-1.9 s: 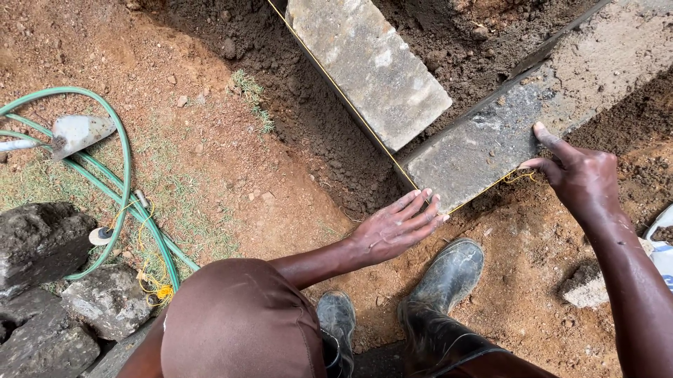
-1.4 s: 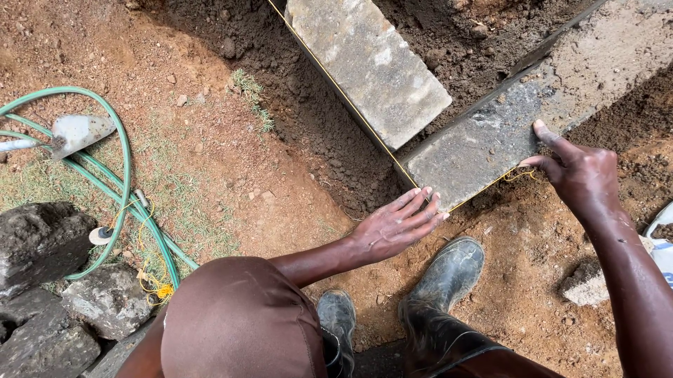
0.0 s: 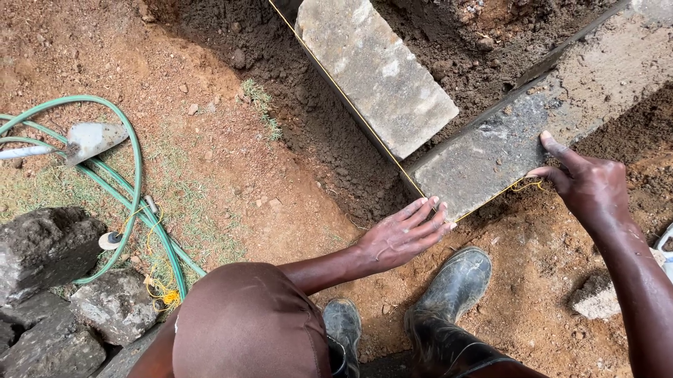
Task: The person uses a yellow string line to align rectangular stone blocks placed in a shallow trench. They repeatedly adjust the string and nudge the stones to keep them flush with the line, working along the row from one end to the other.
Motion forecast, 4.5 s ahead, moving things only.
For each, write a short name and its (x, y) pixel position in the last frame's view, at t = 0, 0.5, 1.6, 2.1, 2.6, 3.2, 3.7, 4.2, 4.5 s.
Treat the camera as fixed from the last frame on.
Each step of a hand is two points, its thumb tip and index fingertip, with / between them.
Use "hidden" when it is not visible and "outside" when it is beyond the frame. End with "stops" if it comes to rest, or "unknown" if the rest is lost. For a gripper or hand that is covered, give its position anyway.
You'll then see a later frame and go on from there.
left hand: (420, 240)/(450, 226) (420, 240)/(450, 226) (420, 241)/(450, 226) (425, 243)/(448, 226) (416, 224)/(430, 210) (387, 214)/(396, 204) (425, 243)/(450, 226) stops
right hand: (539, 168)/(542, 139) (538, 170)/(543, 139) (530, 184)/(546, 141) (464, 220)/(475, 206) (471, 219)/(481, 210) (478, 211)/(488, 210) (481, 215)/(486, 219) (478, 214)/(484, 217) (476, 210)/(484, 215)

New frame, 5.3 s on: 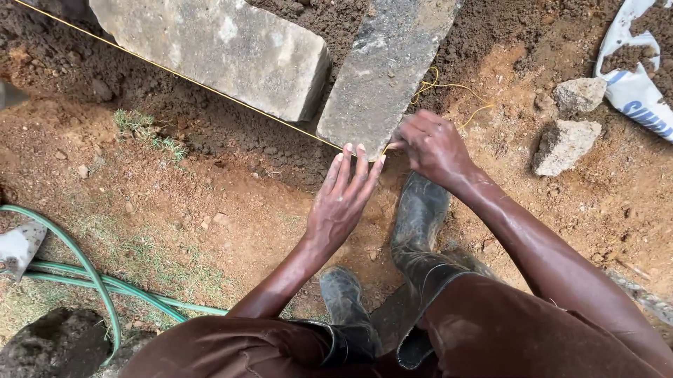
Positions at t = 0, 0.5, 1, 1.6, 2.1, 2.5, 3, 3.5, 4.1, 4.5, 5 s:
right hand: (393, 142)/(405, 142) (398, 135)/(407, 134) (398, 136)/(406, 120) (398, 127)/(398, 89) (394, 129)/(398, 91) (392, 131)/(397, 91) stops

